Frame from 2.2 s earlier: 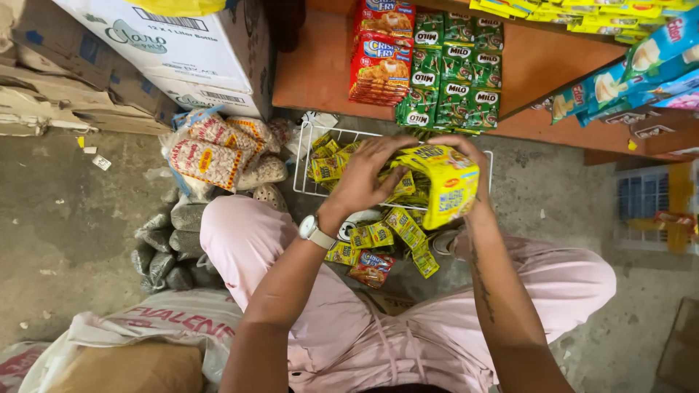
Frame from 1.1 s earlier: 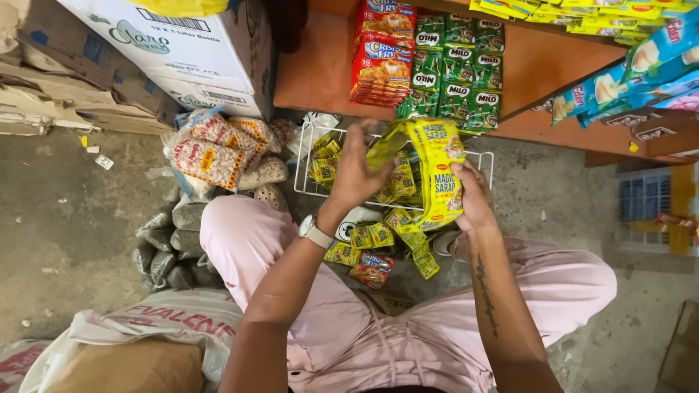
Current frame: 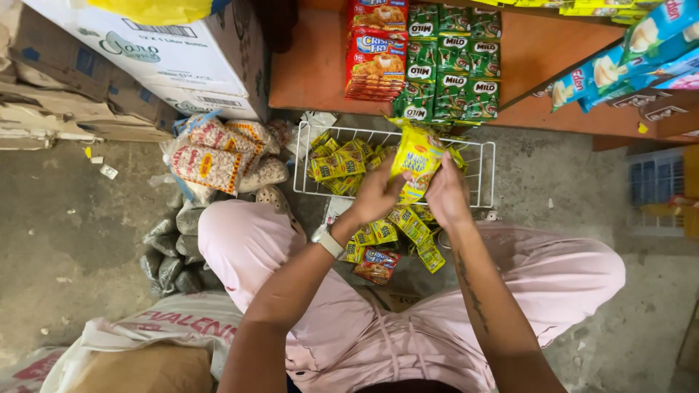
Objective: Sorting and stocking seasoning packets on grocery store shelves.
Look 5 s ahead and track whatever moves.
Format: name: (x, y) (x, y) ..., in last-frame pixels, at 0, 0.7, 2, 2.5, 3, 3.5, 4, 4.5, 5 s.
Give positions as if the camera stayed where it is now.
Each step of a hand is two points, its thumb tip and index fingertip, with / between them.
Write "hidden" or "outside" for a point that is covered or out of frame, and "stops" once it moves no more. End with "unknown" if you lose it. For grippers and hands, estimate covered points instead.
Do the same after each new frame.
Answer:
yellow Magic Sarap sachet strip: (416, 162) (420, 164) (400, 140) (380, 136) (336, 153) (371, 159) (518, 165) hidden outside
left hand: (408, 173)/(405, 153) (420, 178)/(405, 162) (392, 147)/(381, 134) (380, 142)/(385, 138) (304, 113)/(315, 113) (331, 122)/(335, 121) (393, 124)/(399, 115) outside outside
right hand: (449, 153)/(424, 141) (451, 151)/(441, 150) (398, 147)/(411, 125) (397, 162)/(396, 119) (364, 218)/(366, 165) (417, 191)/(422, 157) (597, 184)/(587, 170) unknown

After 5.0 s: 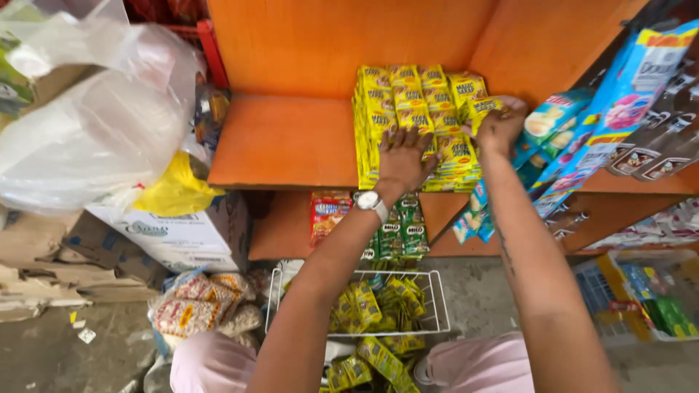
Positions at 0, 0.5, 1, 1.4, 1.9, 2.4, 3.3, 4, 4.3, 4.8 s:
yellow Magic Sarap sachet strip: (476, 104) (475, 105) (481, 106) (499, 102) (499, 102) (483, 98) (478, 95) (519, 118) hidden hidden
left hand: (439, 157)/(429, 134) (448, 177)/(444, 145) (392, 264)/(396, 247) (365, 284)/(369, 272) (477, 135)/(483, 116) (490, 142)/(491, 127) (501, 138)/(488, 95) (401, 265)/(393, 232) (371, 346)/(353, 339) outside
right hand: (493, 113)/(505, 100) (491, 135)/(501, 120) (494, 161)/(513, 131) (489, 185)/(504, 146) (480, 193)/(502, 152) (468, 199)/(498, 156) (469, 190)/(494, 156) (414, 248)/(411, 235) (403, 324)/(399, 318) (425, 346)/(422, 340)

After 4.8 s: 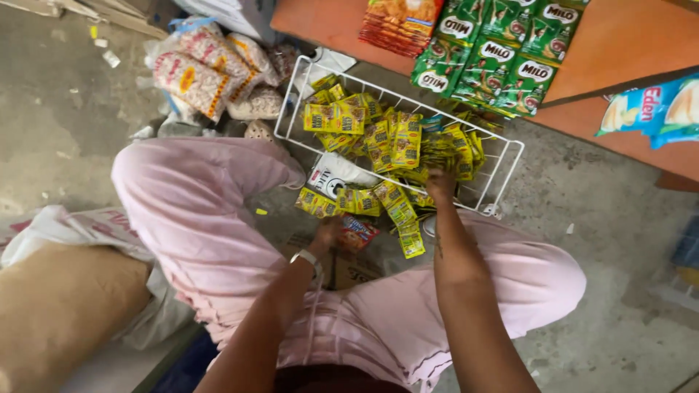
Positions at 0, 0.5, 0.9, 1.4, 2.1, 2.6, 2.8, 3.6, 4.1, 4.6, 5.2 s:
yellow Magic Sarap sachet strip: hidden hidden (436, 158) (426, 156) (400, 145) (412, 152) (416, 157) (420, 150) (399, 132) (412, 144) (415, 152)
left hand: (346, 210)/(349, 210) (372, 214)/(376, 224) (365, 214)/(372, 214) (378, 158)/(415, 174) (372, 129)/(386, 128) (393, 156)/(399, 139) (394, 163)/(397, 145) (395, 162)/(397, 149) (379, 137)/(384, 132) (397, 161)/(390, 148) (398, 160)/(389, 151)
right hand: (429, 172)/(429, 166) (432, 175)/(432, 170) (448, 161)/(453, 158) (449, 146)/(445, 141) (408, 172)/(404, 158) (433, 157)/(422, 138) (433, 157)/(429, 138) (429, 156)/(428, 130) (413, 168)/(409, 147) (424, 157)/(422, 138) (420, 165)/(434, 136)

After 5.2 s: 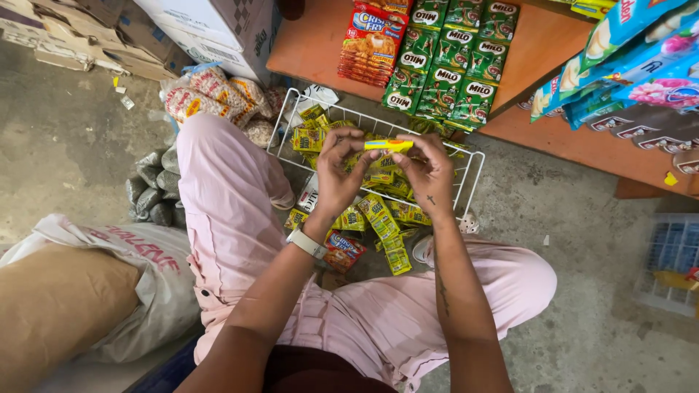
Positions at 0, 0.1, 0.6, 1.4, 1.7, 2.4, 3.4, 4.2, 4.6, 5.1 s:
yellow Magic Sarap sachet strip: (388, 147) (386, 149) (394, 145) (403, 139) (377, 185) (385, 162) (366, 159) (385, 169) (393, 158) (386, 157)
left hand: (375, 154)/(368, 147) (375, 154)/(366, 151) (377, 149)/(369, 152) (348, 128)/(355, 142) (355, 146)/(369, 159) (373, 153)/(379, 147) (354, 138)/(357, 150) (363, 162)/(368, 166) (371, 160)/(374, 152) (367, 150)/(368, 144)
right hand: (393, 157)/(402, 134) (396, 155)/(399, 141) (395, 160)/(405, 145) (408, 158)/(410, 150) (393, 173)/(382, 167) (418, 150)/(399, 143) (376, 181)/(374, 176) (417, 153)/(401, 142) (398, 162)/(396, 149) (395, 163)/(402, 151)

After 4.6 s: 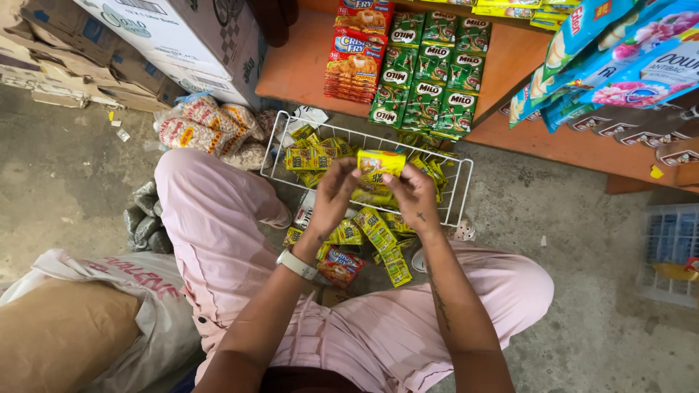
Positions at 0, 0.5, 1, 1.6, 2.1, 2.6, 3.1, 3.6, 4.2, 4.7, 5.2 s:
yellow Magic Sarap sachet strip: (379, 171) (372, 171) (383, 171) (355, 194) (368, 174) (374, 174) (372, 174) (368, 182) (364, 176) (366, 168) (364, 169)
left hand: (358, 175)/(361, 167) (353, 166)/(354, 160) (357, 169)/(360, 163) (341, 175)/(347, 181) (354, 172)/(362, 163) (351, 168)/(349, 161) (370, 190)/(354, 177) (337, 173)/(356, 173) (359, 179)/(344, 151) (348, 164)/(348, 149) (348, 168)/(346, 150)
right hand: (385, 175)/(382, 162) (381, 176)/(387, 165) (392, 176)/(392, 160) (373, 208)/(359, 200) (395, 175)/(386, 160) (384, 178)/(382, 165) (378, 193)/(393, 170) (365, 202)/(374, 180) (367, 210)/(380, 171) (374, 203)/(379, 180) (372, 198)/(382, 169)

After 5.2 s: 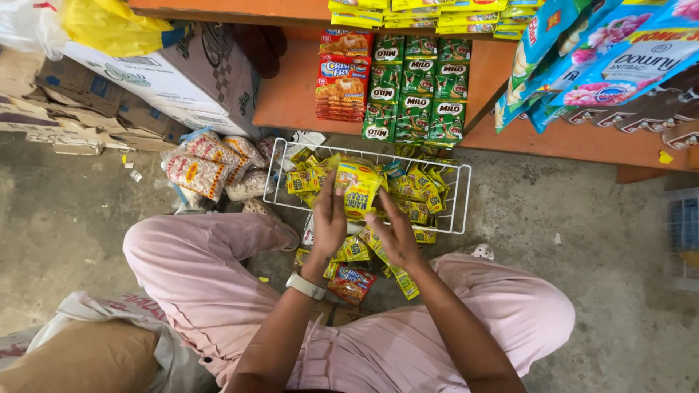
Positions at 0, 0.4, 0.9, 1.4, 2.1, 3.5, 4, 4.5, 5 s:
yellow Magic Sarap sachet strip: (356, 188) (367, 196) (370, 196) (371, 200) (369, 191) (328, 214) (415, 249) outside outside
left hand: (340, 189)/(336, 170) (353, 195)/(350, 187) (354, 193)/(348, 199) (356, 191)/(353, 189) (364, 195)/(349, 185) (258, 181)/(268, 172) (353, 217)/(365, 216) outside (267, 11)/(280, 11)
right hand: (366, 216)/(374, 185) (377, 206)/(381, 190) (381, 203)/(382, 193) (383, 204)/(384, 199) (390, 196)/(392, 192) (374, 250)/(363, 211) (434, 282)/(413, 245) outside outside

